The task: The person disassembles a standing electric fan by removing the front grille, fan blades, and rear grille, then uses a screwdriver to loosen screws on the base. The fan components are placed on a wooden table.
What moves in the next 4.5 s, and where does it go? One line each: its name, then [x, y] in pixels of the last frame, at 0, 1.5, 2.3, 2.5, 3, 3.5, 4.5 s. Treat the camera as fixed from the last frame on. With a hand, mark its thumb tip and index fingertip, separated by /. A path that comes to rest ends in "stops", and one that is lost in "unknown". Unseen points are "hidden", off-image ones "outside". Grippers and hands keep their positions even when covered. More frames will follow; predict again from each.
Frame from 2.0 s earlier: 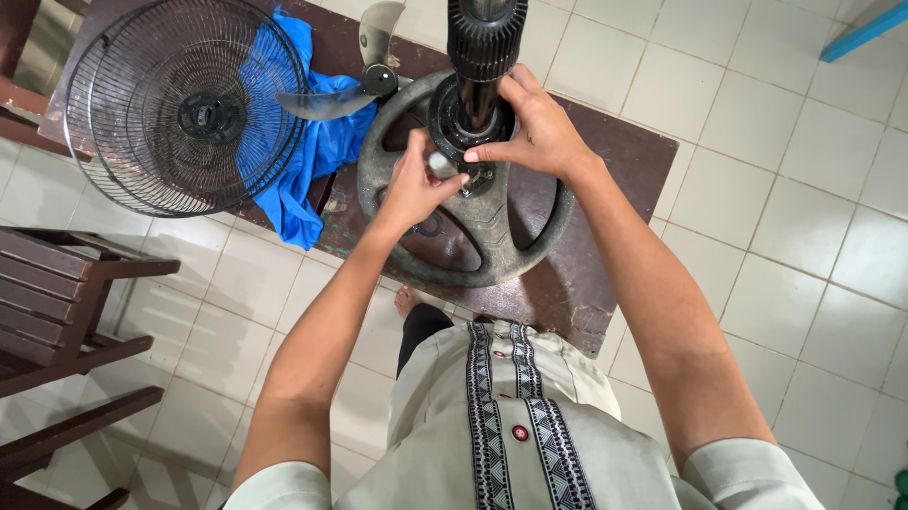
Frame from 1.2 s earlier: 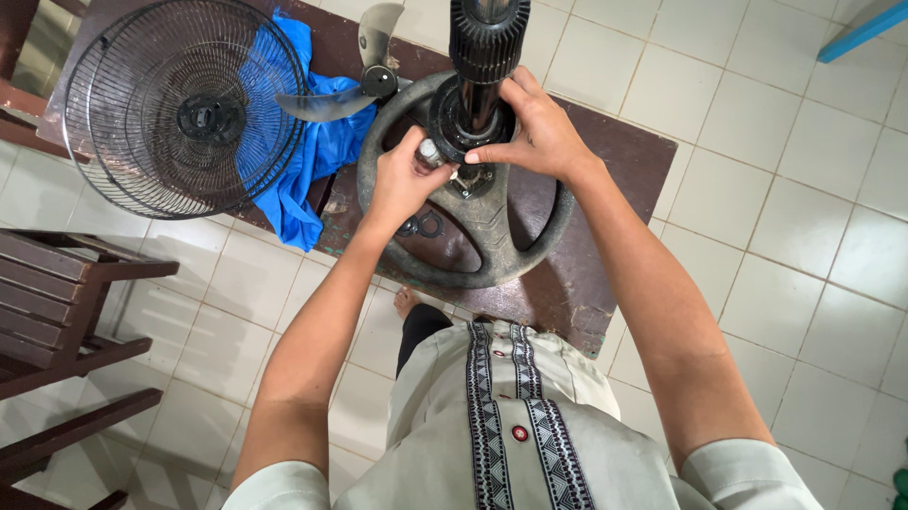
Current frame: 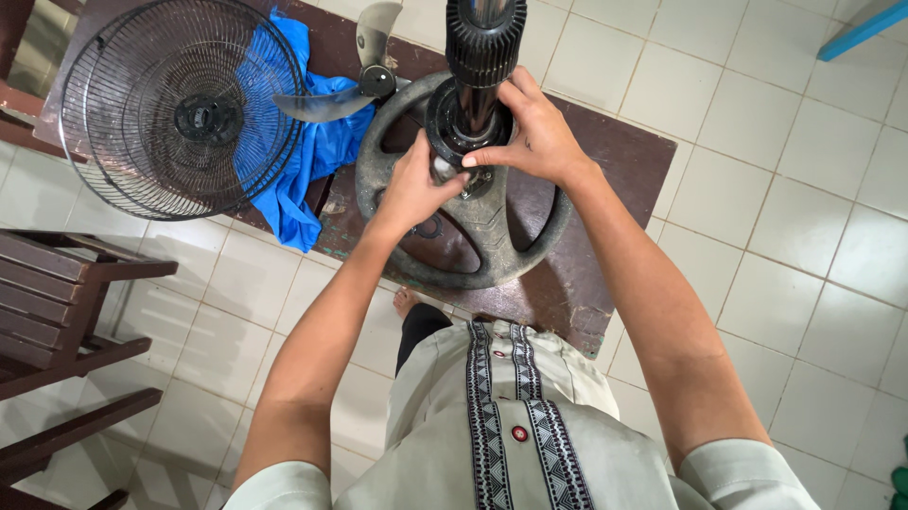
clear-handled screwdriver: [445, 170] [456, 196] [442, 181] [439, 178] [430, 168] [455, 195] [435, 168]
black plastic pole collar cover: [468, 122] [472, 140] [469, 150] stops
left hand: [465, 177]/[443, 133] [467, 172]/[448, 130] [470, 170]/[442, 146] [469, 169]/[440, 147] stops
right hand: [467, 167]/[476, 82] [476, 208]/[474, 196] [464, 209]/[473, 203] [465, 210]/[473, 201] [467, 208]/[473, 202] [466, 209]/[471, 200] [467, 209]/[476, 206]

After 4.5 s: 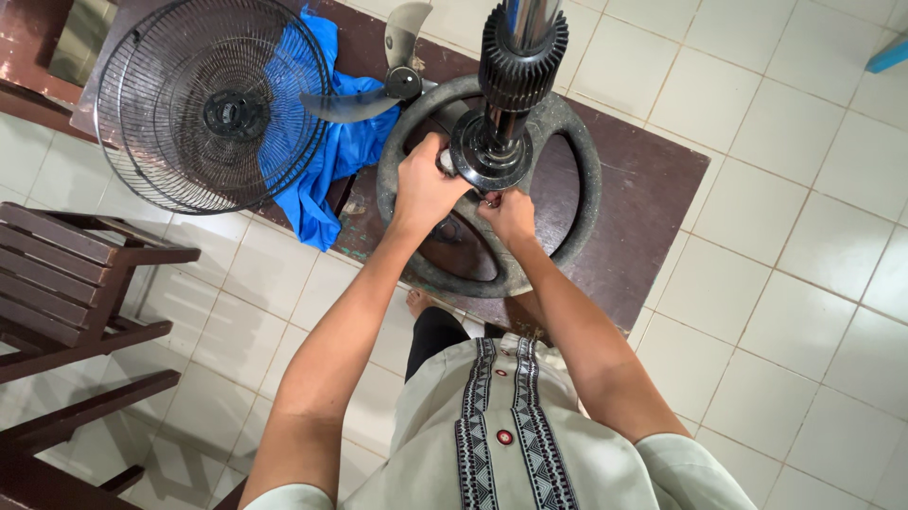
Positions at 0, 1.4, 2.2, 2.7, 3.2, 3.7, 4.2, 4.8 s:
clear-handled screwdriver: [450, 166] [452, 172] [450, 176] [460, 180] [466, 183] hidden hidden [458, 187]
black plastic pole collar cover: [491, 150] [492, 148] [490, 149] [503, 95] [498, 88] [500, 88] [504, 89] [498, 106]
left hand: [477, 166]/[451, 147] [464, 167]/[444, 146] [463, 183]/[451, 155] [466, 192]/[465, 153] [483, 164]/[463, 146] [487, 171]/[455, 155] [475, 169]/[463, 126] [473, 181]/[458, 119]
right hand: [482, 205]/[492, 202] [485, 209]/[489, 195] [530, 139]/[521, 115] [550, 113]/[548, 35] [497, 145]/[549, 28] [499, 148]/[553, 30] [502, 149]/[555, 31] [502, 166]/[543, 25]

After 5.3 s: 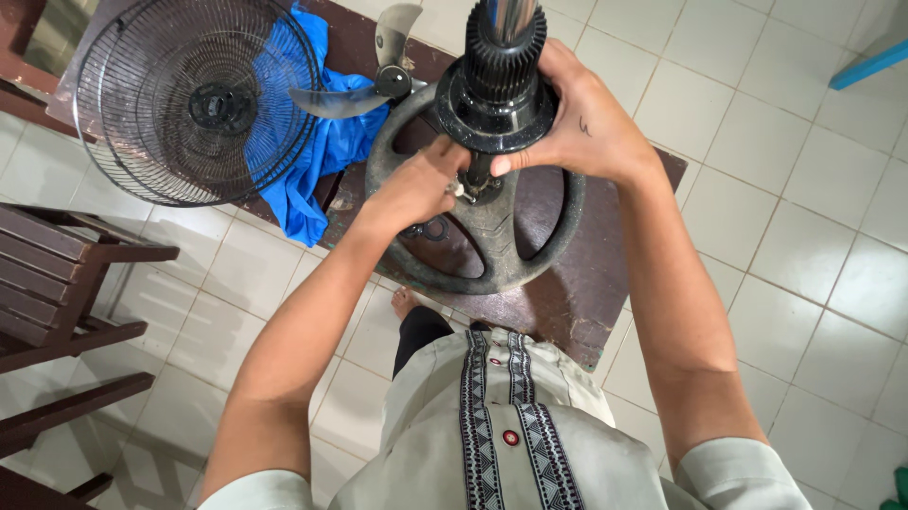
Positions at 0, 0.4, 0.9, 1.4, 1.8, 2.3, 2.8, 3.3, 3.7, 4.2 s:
clear-handled screwdriver: [455, 188] [456, 197] [429, 208] [488, 216] [490, 216] [489, 221] [490, 221] [499, 221] [494, 217] [490, 222]
left hand: [459, 192]/[464, 146] [444, 184]/[459, 169] [427, 214]/[407, 200] [466, 210]/[471, 205] [468, 207]/[466, 207] [474, 207]/[472, 209] [473, 207]/[470, 209] [484, 206]/[478, 207] [480, 213]/[475, 215] [474, 212]/[472, 212]
right hand: [493, 176]/[494, 52] [486, 177]/[499, 44] [484, 168]/[501, 45] [478, 174]/[497, 57] [477, 175]/[496, 56] [476, 180]/[492, 56] stops

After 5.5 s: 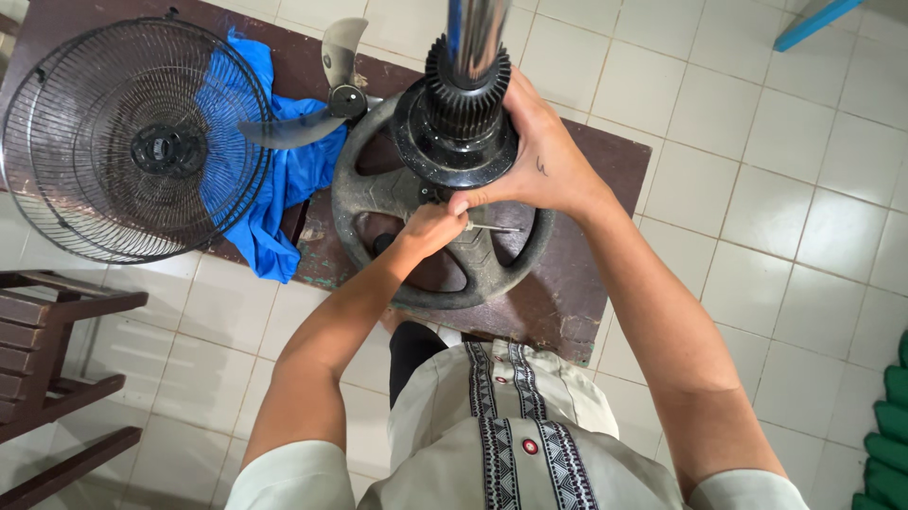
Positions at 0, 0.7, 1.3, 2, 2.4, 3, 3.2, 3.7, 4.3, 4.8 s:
clear-handled screwdriver: [472, 225] [465, 229] [468, 221] [461, 215] [463, 236] hidden hidden hidden hidden [418, 226]
black plastic pole collar cover: [454, 133] [449, 143] [450, 143] [450, 138] [453, 135] [445, 130] [459, 165] stops
left hand: [455, 221]/[453, 220] [449, 223]/[445, 225] [454, 219]/[451, 223] [453, 215]/[448, 220] [453, 223]/[447, 225] [454, 218]/[447, 215] [454, 219]/[450, 207] [452, 208]/[443, 205] [447, 204]/[438, 204] [460, 208]/[455, 206]
right hand: [451, 215]/[456, 75] [448, 221]/[450, 85] [449, 217]/[454, 79] [444, 212]/[492, 58] [451, 207]/[482, 76] [448, 210]/[497, 67] [468, 221]/[509, 97] [476, 217]/[476, 207] [451, 209]/[458, 202] [450, 217]/[452, 206]

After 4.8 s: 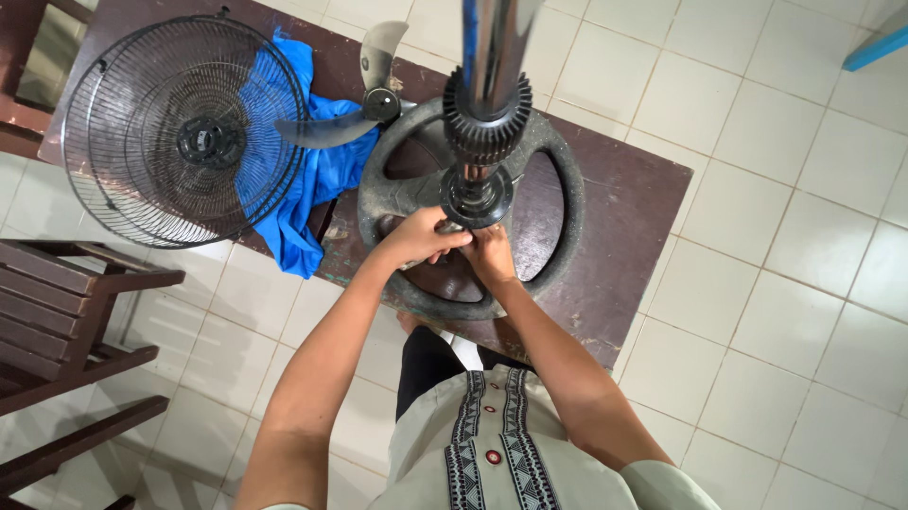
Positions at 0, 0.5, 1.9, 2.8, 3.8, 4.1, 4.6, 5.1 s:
clear-handled screwdriver: [426, 252] [424, 251] [423, 234] [421, 240] [437, 211] stops
left hand: [470, 238]/[466, 234] [469, 242]/[466, 240] [456, 244]/[463, 223] [407, 259]/[415, 229] [412, 205]/[418, 202] stops
right hand: [463, 239]/[466, 228] [479, 237]/[479, 227] [526, 245]/[524, 236] [464, 234]/[476, 173] [468, 211]/[481, 183] [468, 213]/[481, 182] [471, 213]/[489, 193] [471, 214]/[481, 179]

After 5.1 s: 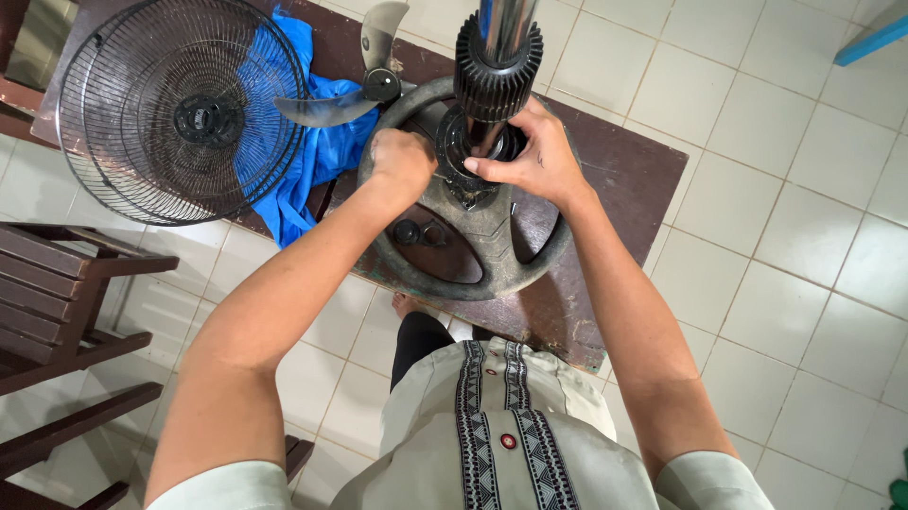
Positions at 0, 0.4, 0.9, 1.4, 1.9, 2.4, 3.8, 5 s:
clear-handled screwdriver: [437, 176] [443, 178] [446, 183] [445, 178] [442, 160] [448, 159] [445, 151] [439, 150]
left hand: [412, 170]/[414, 165] [421, 165]/[416, 150] [430, 169]/[424, 171] [419, 174]/[431, 149] [423, 156]/[434, 142] [445, 140]/[451, 115] [441, 154]/[444, 124] [443, 157]/[446, 109]
right hand: [472, 166]/[481, 131] [474, 167]/[484, 138] [479, 171]/[492, 146] [482, 168]/[493, 134] [486, 169]/[491, 116] [490, 168]/[496, 116] [486, 168]/[499, 141] [485, 166]/[495, 136]

